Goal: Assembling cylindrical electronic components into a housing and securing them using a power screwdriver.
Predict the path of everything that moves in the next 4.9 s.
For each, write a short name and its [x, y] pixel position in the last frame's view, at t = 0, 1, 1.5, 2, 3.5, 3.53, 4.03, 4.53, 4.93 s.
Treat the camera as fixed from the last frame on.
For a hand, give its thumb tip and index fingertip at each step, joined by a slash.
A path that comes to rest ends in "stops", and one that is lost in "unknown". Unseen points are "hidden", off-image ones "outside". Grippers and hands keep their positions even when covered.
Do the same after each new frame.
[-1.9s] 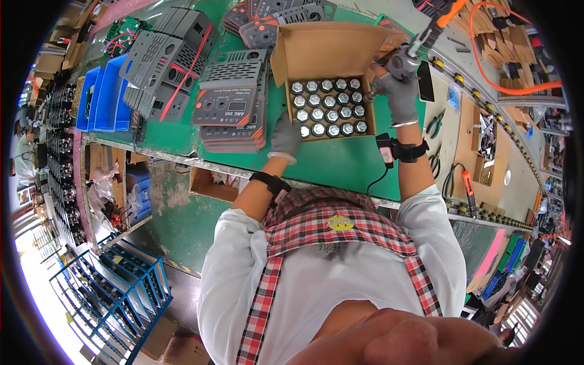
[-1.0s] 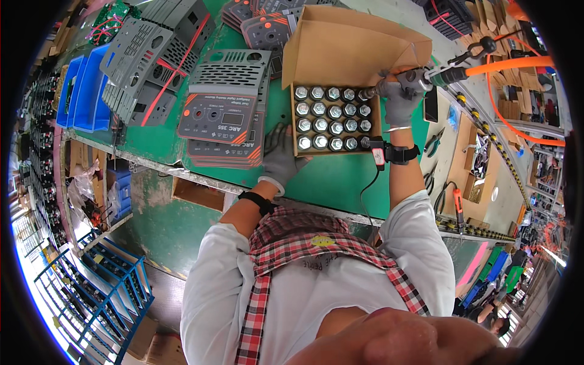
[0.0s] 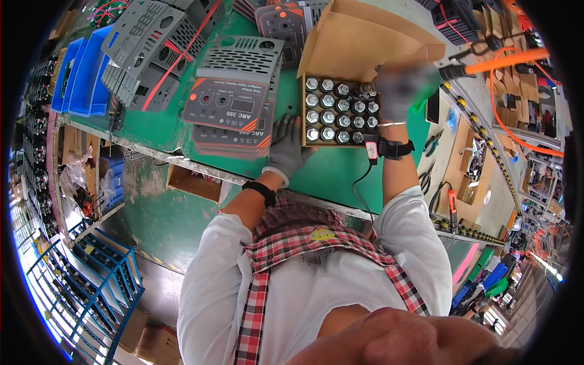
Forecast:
pneumatic screwdriver with orange hose: [411, 82] [410, 118] [416, 122] [409, 124] [421, 120] [428, 119] [447, 126] [455, 132] [447, 123]
left hand: [316, 147]/[295, 116] [408, 132]/[396, 108] [413, 129]/[399, 112] [409, 126]/[400, 109] [391, 120]/[383, 103] [384, 113]/[376, 97] [356, 93]/[359, 91] [351, 88]/[353, 83] [378, 87]/[370, 81]
right hand: [385, 70]/[400, 67] [369, 120]/[388, 99] [371, 129]/[394, 106] [370, 126]/[391, 100] [399, 123]/[411, 108] [406, 119]/[416, 106] [426, 124]/[440, 111] [436, 130]/[447, 116] [428, 124]/[438, 110]

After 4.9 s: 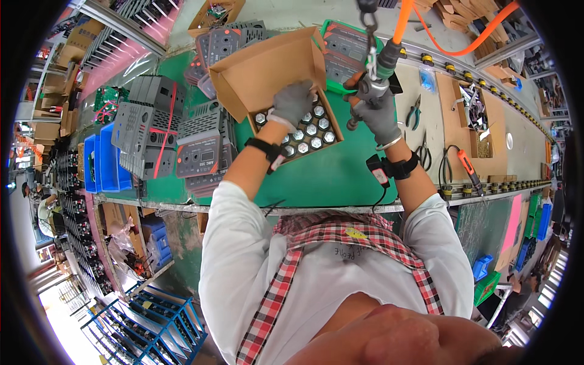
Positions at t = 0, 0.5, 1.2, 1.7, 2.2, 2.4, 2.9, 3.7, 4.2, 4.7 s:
pneumatic screwdriver with orange hose: [372, 89] [353, 104] [353, 109] [349, 110] [350, 110] [351, 101] [327, 59] [291, 78] [282, 77] [271, 99]
left hand: [312, 92]/[306, 90] [347, 106]/[338, 93] [347, 116]/[338, 103] [342, 117]/[332, 109] [343, 117]/[334, 107] [333, 116]/[322, 104] [279, 163]/[260, 148] [291, 167]/[262, 147] [293, 166]/[266, 146] [295, 165]/[267, 145]
right hand: [354, 101]/[356, 82] [330, 113]/[338, 87] [329, 124]/[336, 103] [326, 126]/[332, 103] [323, 128]/[330, 105] [333, 112]/[338, 96] [303, 70]/[308, 55] [274, 89]/[276, 76] [258, 93]/[262, 81] [250, 115]/[253, 100]

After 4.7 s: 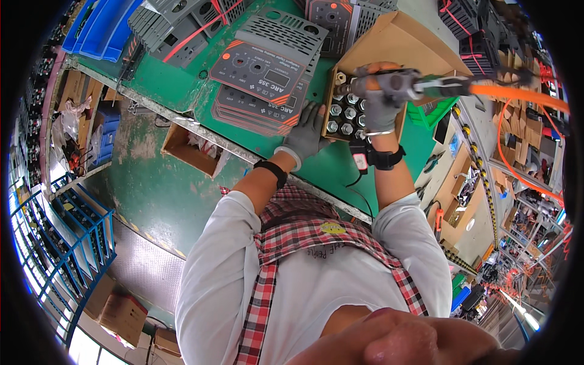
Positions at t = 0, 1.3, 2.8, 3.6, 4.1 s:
pneumatic screwdriver with orange hose: [399, 86] [421, 105] [440, 140] [410, 122] [396, 120]
right hand: [362, 77]/[379, 69] [393, 91]/[408, 88] [411, 124]/[423, 120] [375, 107]/[390, 100] [358, 104]/[374, 93]

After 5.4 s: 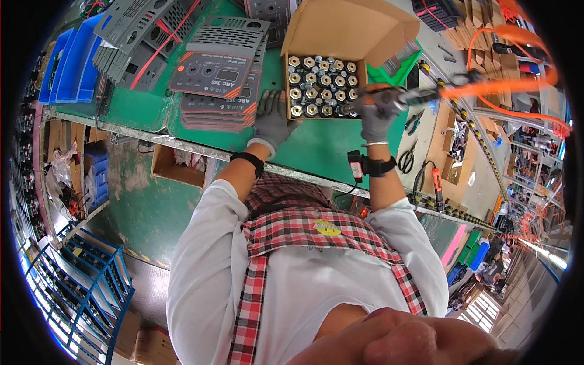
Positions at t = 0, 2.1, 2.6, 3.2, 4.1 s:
pneumatic screwdriver with orange hose: [391, 100] hidden [270, 202] stops
left hand: [300, 120]/[278, 91] [255, 300]/[256, 297] [251, 294]/[254, 289] [247, 318]/[249, 314] [238, 285]/[240, 280]
right hand: [363, 98]/[376, 89] [169, 292]/[167, 293] [206, 333]/[210, 333] [214, 335]/[216, 334] [235, 292]/[236, 291]

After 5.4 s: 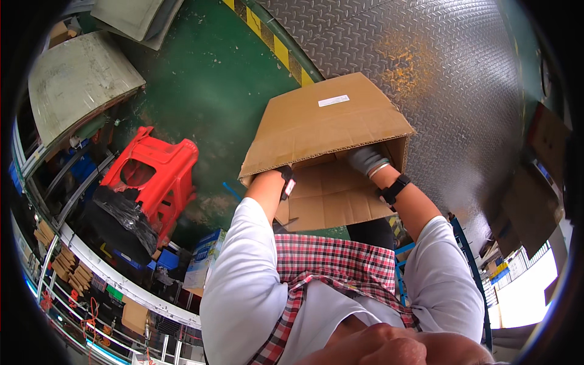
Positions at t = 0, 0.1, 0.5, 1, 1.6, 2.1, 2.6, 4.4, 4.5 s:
small cardboard box of black knobs: hidden hidden hidden hidden [300, 189] [183, 302] [191, 349] [130, 290] [130, 290]
small closed cardboard box: hidden hidden hidden [350, 150] [370, 148] [329, 256] [149, 293] [105, 275] [105, 275]
left hand: [297, 141]/[291, 130] [300, 147]/[295, 135] [303, 163]/[298, 150] [298, 164]/[294, 150] [293, 195]/[289, 179] [183, 310]/[165, 287] [206, 357]/[198, 348] [142, 298]/[142, 290] [142, 298]/[142, 290]
right hand: [336, 143]/[340, 126] [339, 141]/[342, 123] [346, 149]/[343, 130] [348, 147]/[343, 129] [368, 160]/[354, 146] [384, 261]/[398, 225] [134, 293]/[125, 263] [118, 286]/[123, 284] [118, 286]/[123, 285]

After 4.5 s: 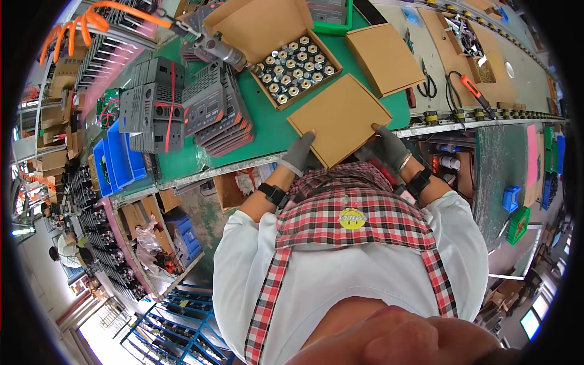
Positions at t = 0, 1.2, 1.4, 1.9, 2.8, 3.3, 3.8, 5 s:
pneumatic screwdriver with orange hose: [217, 48] [217, 48] [217, 48] [217, 48] [203, 37] [132, 112] [226, 62] [350, 43]
small cardboard box of black knobs: [339, 120] [296, 74] [300, 75] [305, 70] [310, 69] [292, 67] stops
left hand: [312, 131]/[318, 132] [302, 93]/[312, 88] [315, 93]/[323, 95] [262, 19]/[247, 9] [205, 36]/[199, 36] [97, 124]/[111, 115] [210, 55]/[214, 48] [297, 58]/[293, 57]
right hand: [372, 127]/[361, 131] [327, 50]/[328, 36] [328, 48]/[323, 33] [331, 63]/[334, 38] [351, 52]/[345, 48] [318, 40]/[316, 32] [320, 46]/[317, 37] [355, 60]/[341, 36]

